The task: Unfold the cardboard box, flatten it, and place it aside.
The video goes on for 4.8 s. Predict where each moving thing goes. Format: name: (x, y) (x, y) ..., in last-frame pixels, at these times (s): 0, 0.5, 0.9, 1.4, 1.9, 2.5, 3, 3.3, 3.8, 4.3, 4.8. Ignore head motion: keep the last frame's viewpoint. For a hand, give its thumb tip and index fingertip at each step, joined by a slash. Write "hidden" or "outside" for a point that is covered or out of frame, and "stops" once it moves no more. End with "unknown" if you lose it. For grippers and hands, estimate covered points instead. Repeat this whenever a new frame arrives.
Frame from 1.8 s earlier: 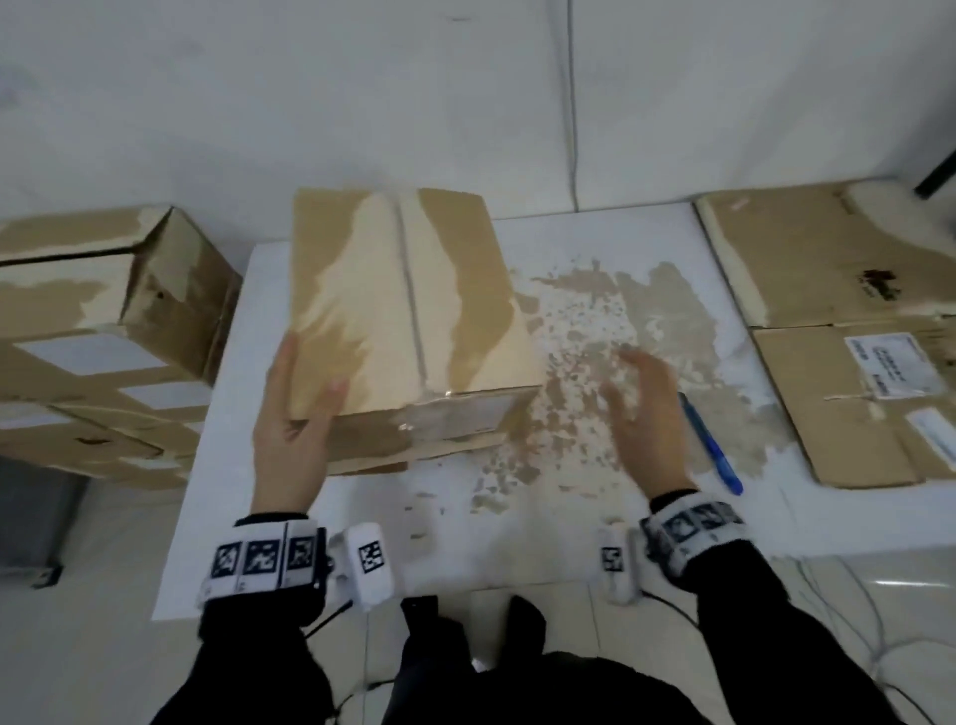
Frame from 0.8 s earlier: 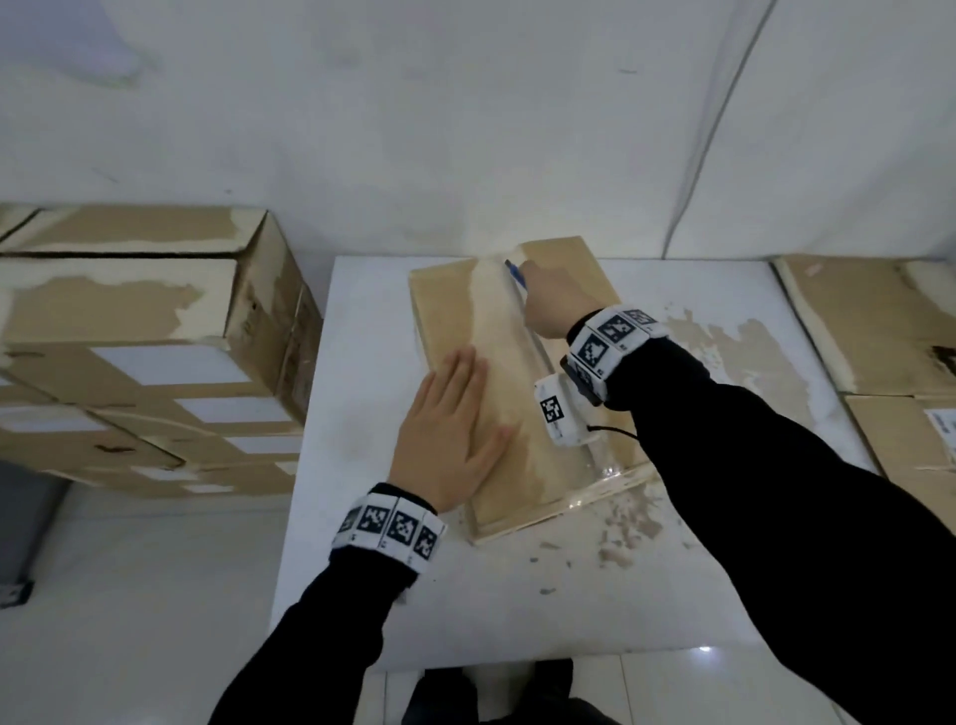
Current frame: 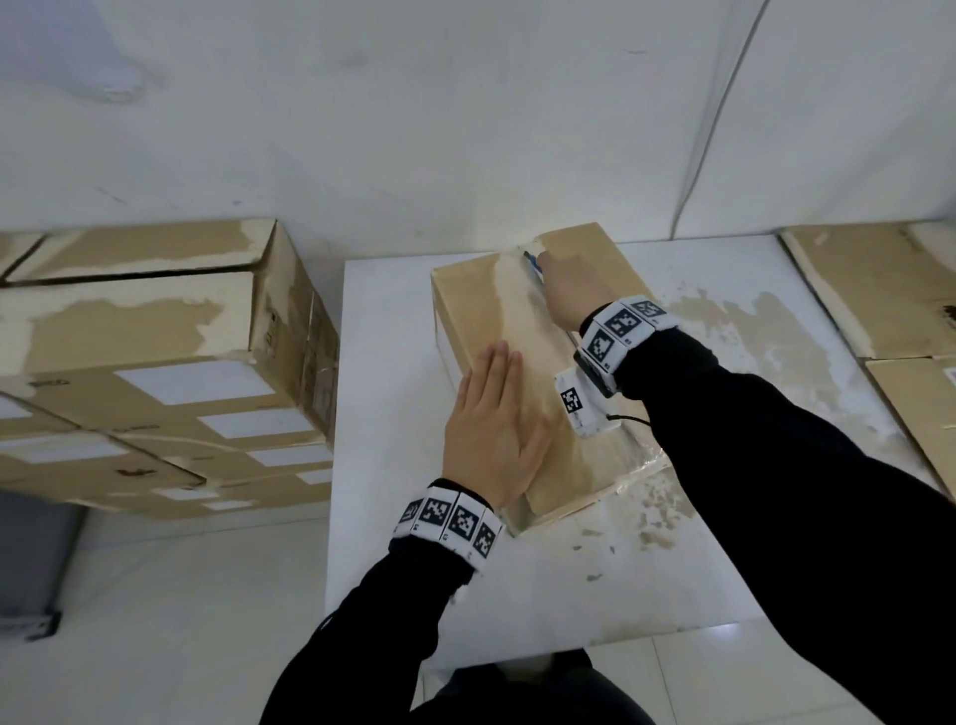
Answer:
brown cardboard box with white label: (547, 371) (547, 374) (543, 376) (550, 374) (547, 373) (545, 369) (550, 375) (550, 371) (578, 374) (580, 366) (582, 366)
blue utility knife: (533, 265) (532, 259) (529, 262) (560, 304) (540, 276) (535, 267) (563, 321) (629, 412) (692, 490) (680, 466) (694, 468)
left hand: (548, 410)/(513, 354) (548, 413)/(512, 355) (551, 412)/(512, 354) (547, 415)/(512, 351) (548, 410)/(513, 354) (545, 409)/(512, 353) (547, 412)/(512, 352) (547, 414)/(514, 351) (576, 411)/(585, 393) (602, 405)/(597, 387) (608, 391)/(596, 380)
right hand: (552, 274)/(547, 263) (542, 253)/(547, 255) (543, 265)/(545, 261) (594, 322)/(573, 302) (563, 276)/(556, 275) (555, 269)/(547, 266) (589, 322)/(567, 315) (658, 406)/(620, 399) (697, 497)/(662, 451) (707, 494)/(663, 431) (696, 469)/(655, 434)

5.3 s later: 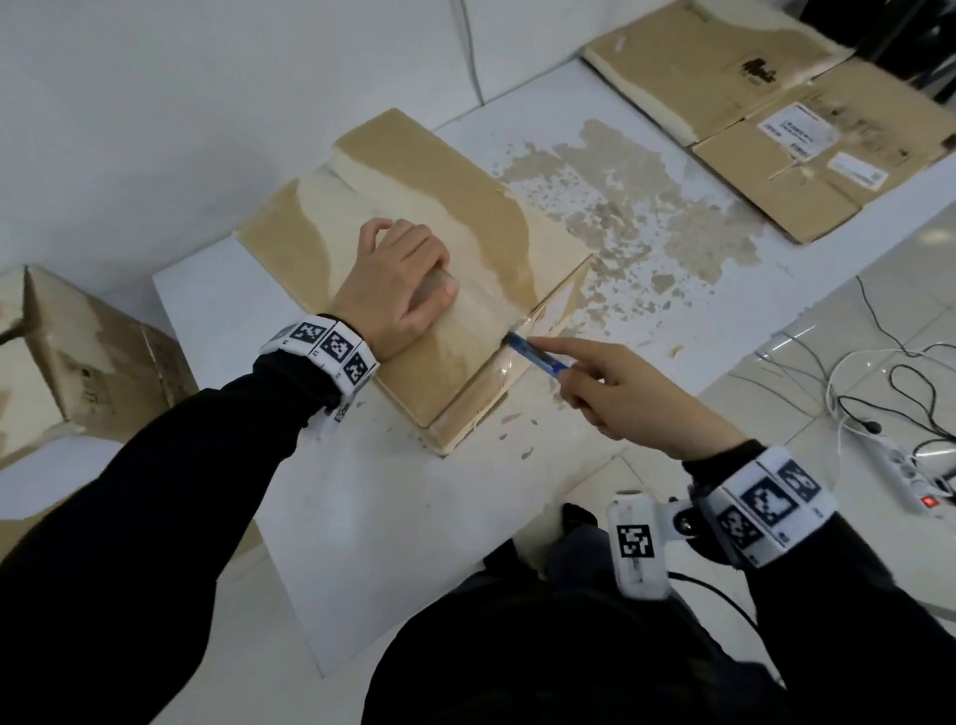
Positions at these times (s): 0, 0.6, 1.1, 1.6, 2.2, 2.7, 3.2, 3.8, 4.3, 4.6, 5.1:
brown cardboard box with white label: (418, 275) (430, 272) (440, 269) (444, 268) (435, 276) (395, 280) (421, 268) (442, 255) (450, 247) (459, 234) (439, 247)
blue utility knife: (538, 357) (525, 351) (558, 342) (554, 314) (579, 126) (548, 236) (520, 212) (543, 220) (594, 244) (622, 183) (590, 222)
left hand: (451, 279)/(440, 274) (462, 279)/(451, 286) (478, 269)/(470, 278) (487, 265)/(478, 284) (344, 290)/(344, 286) (467, 295)/(416, 257) (468, 328)/(414, 261) (477, 328)/(434, 249) (474, 309)/(436, 232) (501, 235)/(439, 224) (451, 189)/(425, 234)
right hand: (567, 364)/(528, 334) (575, 370)/(528, 341) (626, 390)/(574, 355) (626, 332)/(562, 300) (597, 153)/(581, 170) (567, 243)/(542, 240) (524, 199)/(488, 226) (539, 203)/(504, 237) (607, 251)/(573, 259) (635, 189)/(600, 181) (605, 225)/(571, 226)

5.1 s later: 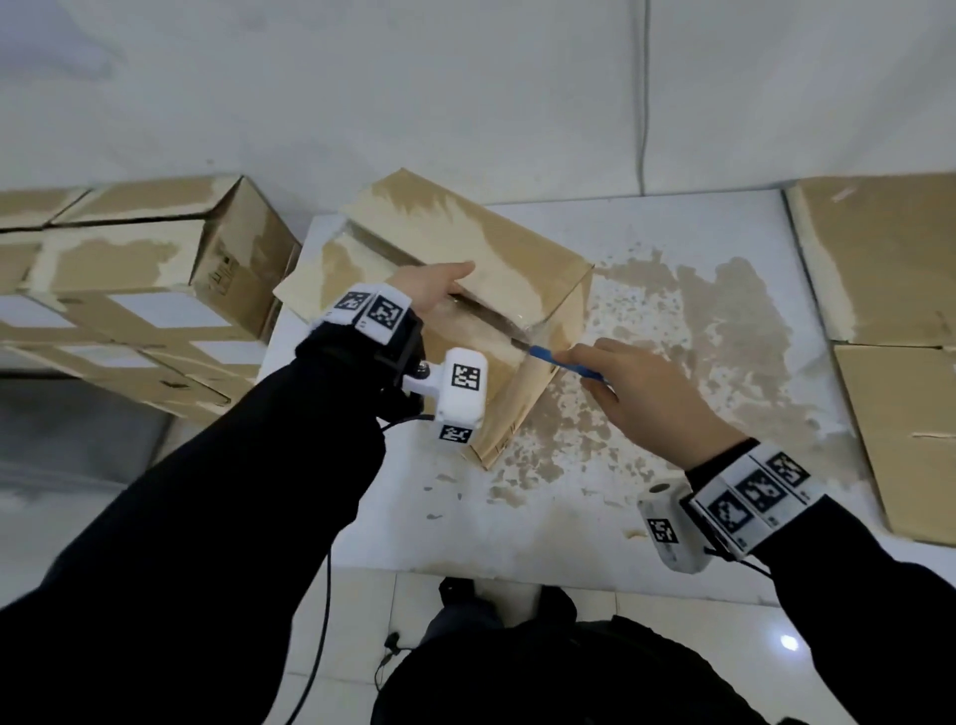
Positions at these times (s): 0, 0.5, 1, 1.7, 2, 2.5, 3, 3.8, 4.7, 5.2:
brown cardboard box with white label: (448, 306) (463, 309) (452, 324) (444, 302) (403, 310) (397, 321) (419, 290) (431, 317) (434, 313) (427, 338)
blue utility knife: (559, 360) (678, 363) (645, 432) stops
left hand: (475, 266)/(452, 289) (484, 272)/(463, 295) (395, 290)/(370, 312) (406, 426)/(391, 366) (407, 425)/(382, 372) (315, 304)/(296, 219) (349, 157)/(332, 59) (427, 286)/(458, 205) (444, 285)/(420, 253) (455, 390)/(415, 293)
right hand: (586, 371)/(555, 353) (697, 381)/(684, 365) (509, 394)/(503, 373) (436, 292)/(436, 268) (459, 244)/(510, 280) (511, 382)/(514, 370) (526, 415)/(594, 369) (662, 303)/(610, 289) (568, 294)/(556, 283) (517, 299)/(543, 246)

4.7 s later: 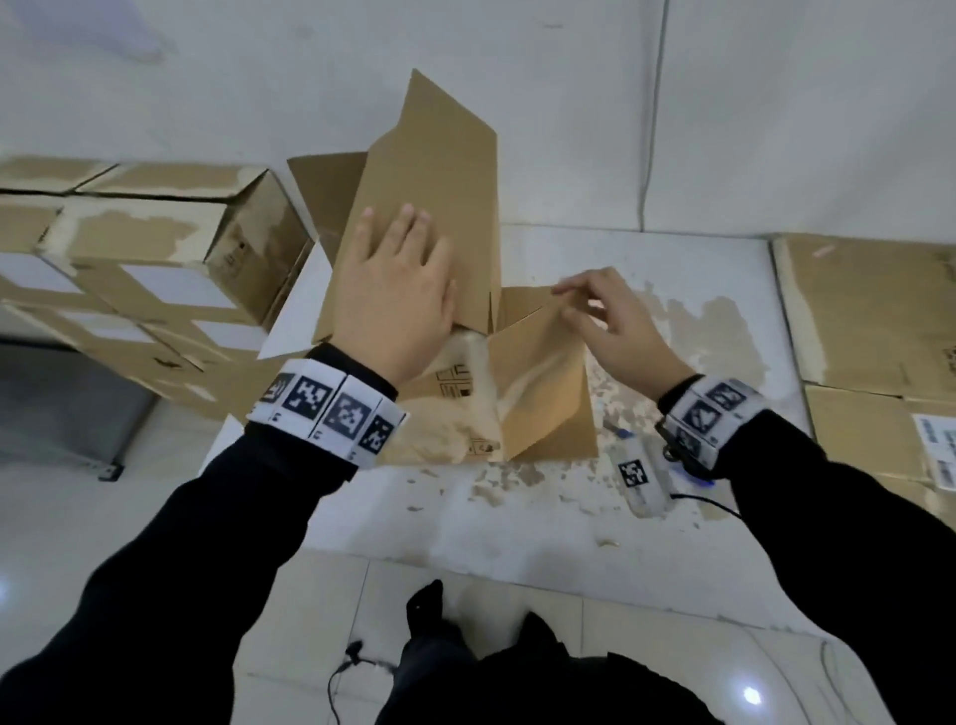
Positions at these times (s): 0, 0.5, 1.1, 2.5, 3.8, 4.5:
brown cardboard box with white label: (441, 306) (440, 324) (436, 316) (416, 309) (442, 342) outside
left hand: (454, 279)/(434, 250) (454, 376)/(426, 285) (466, 371)/(439, 286) (423, 328)/(418, 301) (359, 331)/(325, 326) (813, 338)/(790, 326)
right hand: (565, 303)/(555, 293) (519, 303)/(546, 260) (600, 237)/(604, 245) (460, 341)/(464, 310) (578, 334)/(586, 334) outside

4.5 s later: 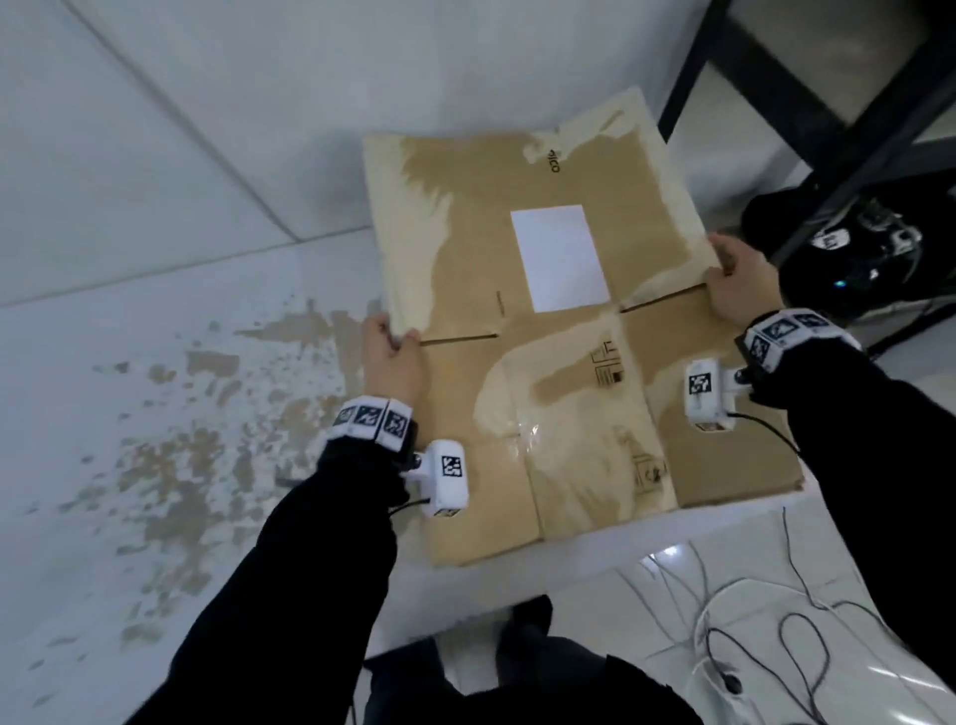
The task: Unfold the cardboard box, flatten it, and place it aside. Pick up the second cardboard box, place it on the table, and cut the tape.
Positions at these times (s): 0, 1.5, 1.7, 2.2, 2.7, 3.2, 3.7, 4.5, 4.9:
brown cardboard box with white label: (571, 329) (482, 355) stops
left hand: (408, 333)/(396, 323) outside outside outside outside outside outside outside outside
right hand: (713, 272)/(706, 238) (416, 684)/(409, 698) outside outside outside outside outside outside outside

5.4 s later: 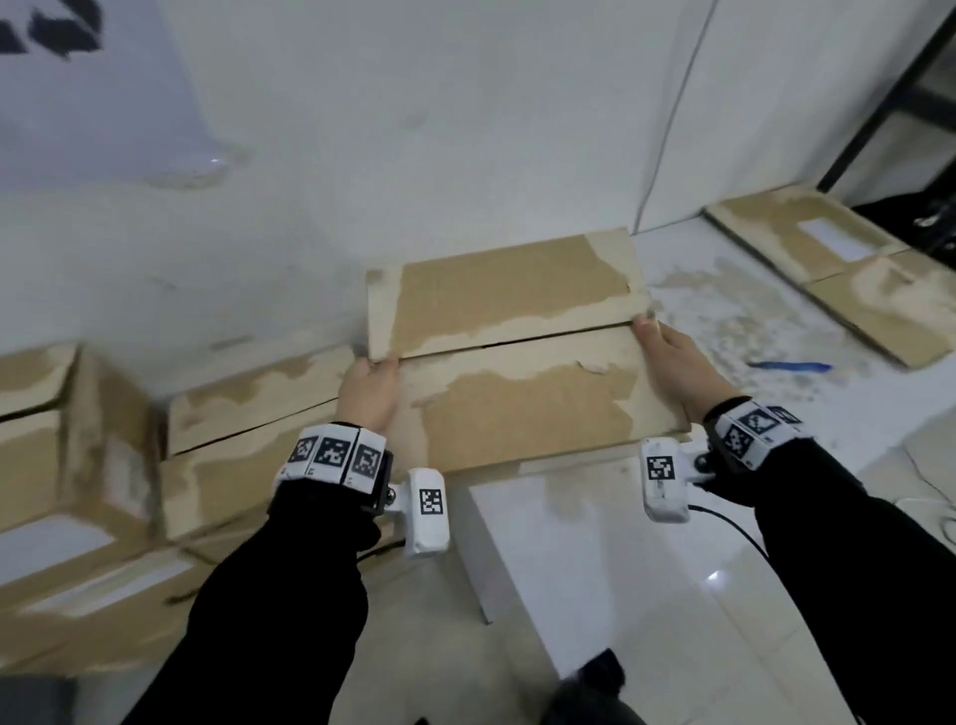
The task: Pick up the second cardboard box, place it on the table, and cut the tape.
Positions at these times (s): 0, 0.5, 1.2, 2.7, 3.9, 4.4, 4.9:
blue utility knife: (790, 366) (790, 366) (790, 366) (790, 366) (585, 270) (574, 266) (582, 281)
brown cardboard box with torn top flaps: (520, 356) (645, 332) (705, 297) (664, 320) (620, 354) stops
left hand: (393, 351)/(392, 365) (576, 319)/(557, 324) (814, 322)/(758, 284) (710, 372)/(675, 353) (642, 351)/(582, 320) stops
right hand: (639, 313)/(622, 328) (750, 280)/(729, 305) (818, 331)/(808, 335) (779, 347)/(757, 311) (606, 275)/(586, 284) (602, 264)/(574, 261) (605, 278)/(587, 281)

